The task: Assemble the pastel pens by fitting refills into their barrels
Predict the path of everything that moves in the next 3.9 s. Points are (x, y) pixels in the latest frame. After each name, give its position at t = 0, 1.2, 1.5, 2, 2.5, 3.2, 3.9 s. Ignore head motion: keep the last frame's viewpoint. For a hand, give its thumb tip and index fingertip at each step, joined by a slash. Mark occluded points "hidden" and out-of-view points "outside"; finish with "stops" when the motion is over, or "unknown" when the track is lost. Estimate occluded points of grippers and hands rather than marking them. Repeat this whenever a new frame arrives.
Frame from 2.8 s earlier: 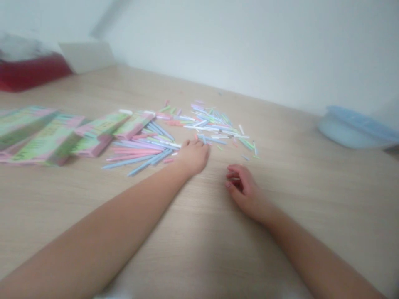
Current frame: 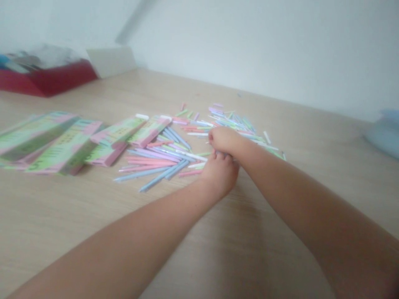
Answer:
thin white pen refill: hidden hidden hidden hidden (282, 208) (270, 217) (277, 222)
left hand: (233, 169)/(233, 165) (236, 170)/(239, 160) (234, 171)/(240, 159) (233, 169)/(236, 161) (230, 166)/(229, 167) (232, 165)/(228, 163) (231, 165)/(230, 162)
right hand: (212, 143)/(212, 144) (209, 138)/(211, 137) (210, 138)/(212, 138) (216, 135)/(214, 134) (281, 211)/(272, 201) (275, 222)/(267, 222) (285, 232)/(273, 220)

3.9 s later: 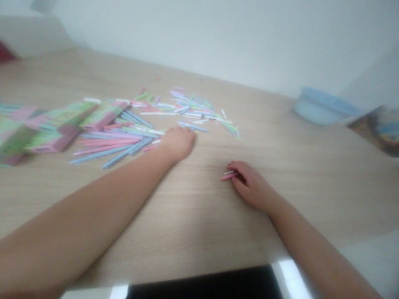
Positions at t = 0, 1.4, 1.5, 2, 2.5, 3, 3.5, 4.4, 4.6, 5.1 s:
short pink pen barrel: (229, 176) (226, 176) (227, 176) (225, 178) (225, 181) (224, 182) (223, 183) (211, 145) (199, 132) (199, 132)
thin white pen refill: (229, 172) (229, 172) (229, 173) (227, 173) (225, 174) hidden hidden (225, 174) (222, 163) (217, 155)
left hand: (193, 138)/(194, 138) (213, 157)/(209, 158) (218, 165)/(215, 167) (224, 175)/(220, 175) (226, 179)/(219, 178) (231, 180)/(221, 178) (230, 181)/(221, 178) (224, 175)/(220, 175) (219, 166)/(216, 169) (216, 157)/(212, 160)
right hand: (234, 177)/(226, 171) (231, 179)/(227, 172) (232, 178)/(226, 173) (231, 180)/(224, 175) (232, 181)/(226, 180) (233, 182)/(226, 182) (231, 183)/(226, 185) (218, 149)/(218, 148) (222, 146)/(217, 144) (219, 155)/(214, 154)

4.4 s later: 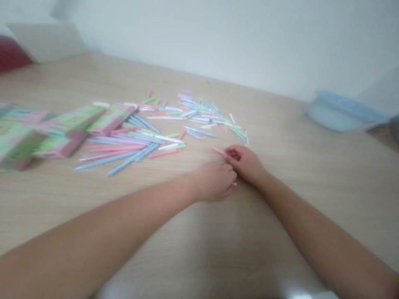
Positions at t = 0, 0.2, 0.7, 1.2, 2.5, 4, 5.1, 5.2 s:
short pink pen barrel: (219, 152) (208, 139) stops
thin white pen refill: (234, 184) (232, 172) (227, 163) (226, 163) (229, 158) (228, 156) (228, 160) (227, 161)
left hand: (233, 185)/(228, 184) (229, 176)/(225, 178) (225, 166)/(221, 168) (225, 166)/(222, 168) (221, 161)/(221, 161) (223, 155)/(222, 156) (227, 161)/(227, 161) (227, 162)/(228, 162)
right hand: (227, 156)/(227, 155) (232, 154)/(226, 151) (229, 163)/(223, 162) (231, 163)/(227, 164) (234, 159)/(234, 157) (230, 159)/(234, 159) (227, 164)/(231, 163) (226, 164)/(230, 164)

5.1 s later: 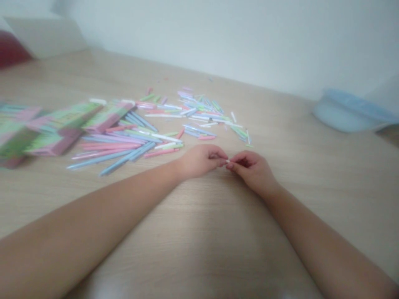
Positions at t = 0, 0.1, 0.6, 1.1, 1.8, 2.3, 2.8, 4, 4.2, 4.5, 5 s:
thin white pen refill: (227, 161) (226, 161) (222, 158) (221, 157) (220, 156) (220, 155) (218, 153) (224, 154) (227, 157) (238, 156) hidden
left hand: (226, 162)/(226, 161) (226, 163)/(227, 163) (221, 159)/(221, 162) (223, 158)/(222, 160) (223, 159)/(223, 157) (224, 157)/(226, 156) (224, 158)/(222, 152) (224, 154)/(225, 159) (224, 154)/(224, 160) (224, 157)/(223, 161) (225, 165)/(225, 166)
right hand: (225, 165)/(230, 164) (225, 165)/(229, 165) (228, 159)/(225, 163) (225, 160)/(224, 160) (226, 159)/(224, 162) (227, 159)/(225, 163) (226, 159)/(223, 163) (229, 158)/(226, 158) (233, 155)/(230, 157) (234, 154)/(232, 158) (213, 117)/(211, 114)

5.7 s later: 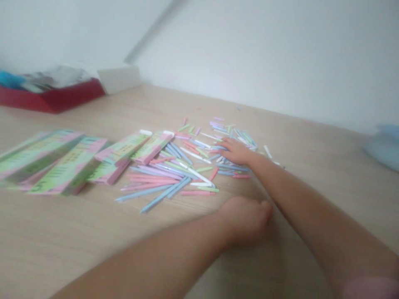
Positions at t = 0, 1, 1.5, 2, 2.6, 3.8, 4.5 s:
lilac pen barrel: hidden hidden hidden hidden (185, 137) (181, 136) (221, 145)
left hand: (268, 223)/(264, 218) (265, 221)/(263, 216) (271, 224)/(263, 217) (273, 233)/(264, 226) (282, 226)/(285, 213) unknown
right hand: (218, 151)/(215, 146) (210, 146)/(210, 147) (208, 147)/(207, 149) (210, 145)/(207, 145) (194, 139)/(194, 135) (186, 138)/(184, 140) (215, 145)/(214, 145)

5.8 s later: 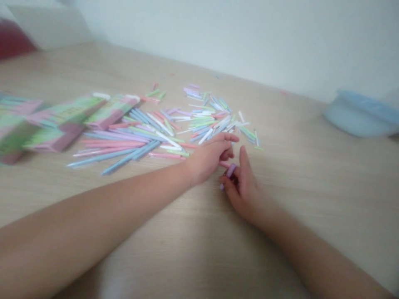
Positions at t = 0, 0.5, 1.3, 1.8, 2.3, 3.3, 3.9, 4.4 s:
lilac pen barrel: (229, 174) (225, 175) (228, 195) (235, 182) (247, 172) (260, 163) (261, 164) (246, 172)
left hand: (232, 145)/(237, 141) (237, 148)/(242, 144) (224, 140)/(229, 140) (236, 146)/(235, 142) (238, 148)/(234, 149) (237, 151)/(231, 152) (245, 162)/(243, 161) (238, 157)/(242, 159)
right hand: (221, 181)/(239, 146) (220, 181)/(235, 146) (225, 196)/(218, 196) (229, 184)/(219, 176) (233, 171)/(231, 171) (240, 159)/(244, 161) (239, 160)/(244, 164) (245, 168)/(244, 172)

